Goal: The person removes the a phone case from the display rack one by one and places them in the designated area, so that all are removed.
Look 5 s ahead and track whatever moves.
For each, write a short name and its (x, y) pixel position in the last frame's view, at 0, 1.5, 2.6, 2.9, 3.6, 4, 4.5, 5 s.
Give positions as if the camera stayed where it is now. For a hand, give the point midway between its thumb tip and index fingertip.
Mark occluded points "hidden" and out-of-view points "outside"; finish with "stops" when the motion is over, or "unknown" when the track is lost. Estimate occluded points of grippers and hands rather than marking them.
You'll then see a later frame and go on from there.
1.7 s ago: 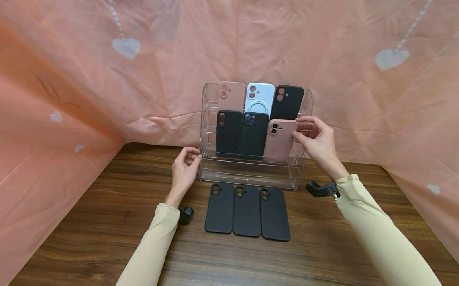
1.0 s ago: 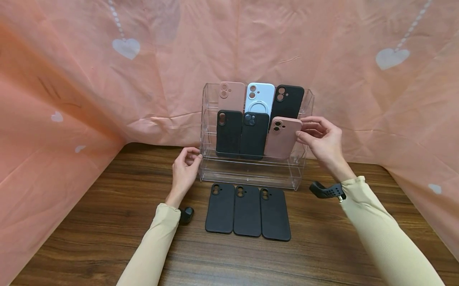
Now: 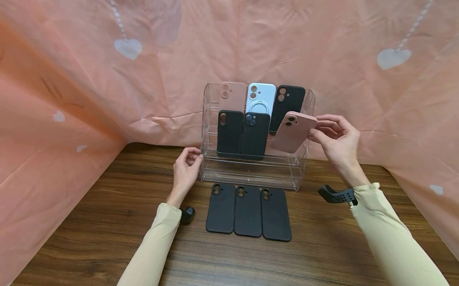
pink phone case: (294, 133) (310, 154) (307, 194) (309, 205) (308, 214) (308, 214) (306, 214) (302, 216)
right hand: (317, 124) (338, 142) (330, 176) (330, 185) (325, 192) (322, 192) (316, 194) (314, 198)

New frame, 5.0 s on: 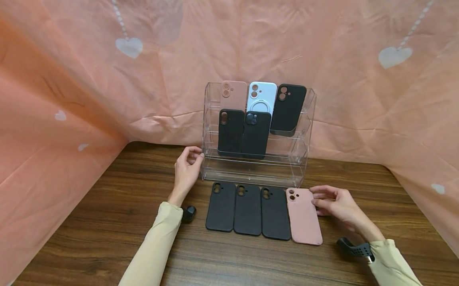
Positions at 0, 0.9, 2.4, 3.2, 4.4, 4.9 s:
right hand: (315, 197) (317, 195) (312, 159) (301, 143) (281, 124) (273, 119)

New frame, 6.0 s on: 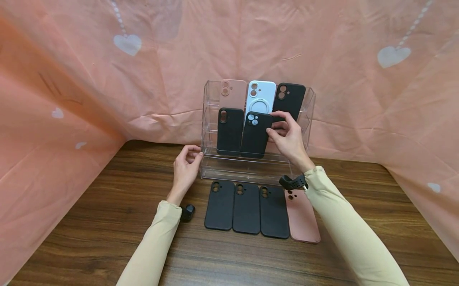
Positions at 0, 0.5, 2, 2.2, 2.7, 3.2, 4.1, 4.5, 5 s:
black phone case with square camera cutout: (257, 134) (259, 134) (280, 137) (285, 142) (293, 153) (302, 167) (317, 185) (324, 196) (332, 207)
right hand: (274, 122) (277, 121) (301, 126) (306, 130) (316, 141) (323, 153) (337, 169) (343, 179) (349, 189)

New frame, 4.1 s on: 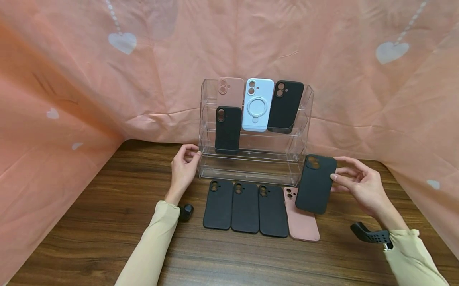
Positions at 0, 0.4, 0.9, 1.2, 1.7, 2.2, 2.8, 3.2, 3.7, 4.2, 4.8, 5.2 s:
black phone case with square camera cutout: (316, 184) (323, 192) (326, 202) (328, 207) (328, 214) (325, 217) (327, 217) (327, 216) (326, 214) (323, 217) stops
right hand: (337, 168) (342, 177) (348, 187) (350, 190) (344, 193) (339, 199) (337, 201) (335, 201) (333, 203) (335, 197) (336, 184) (331, 174)

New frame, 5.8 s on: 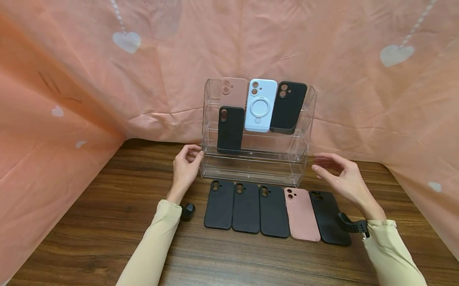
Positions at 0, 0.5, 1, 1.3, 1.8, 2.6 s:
right hand: (318, 162) (304, 155) (289, 146) (285, 141) (275, 132) (257, 118)

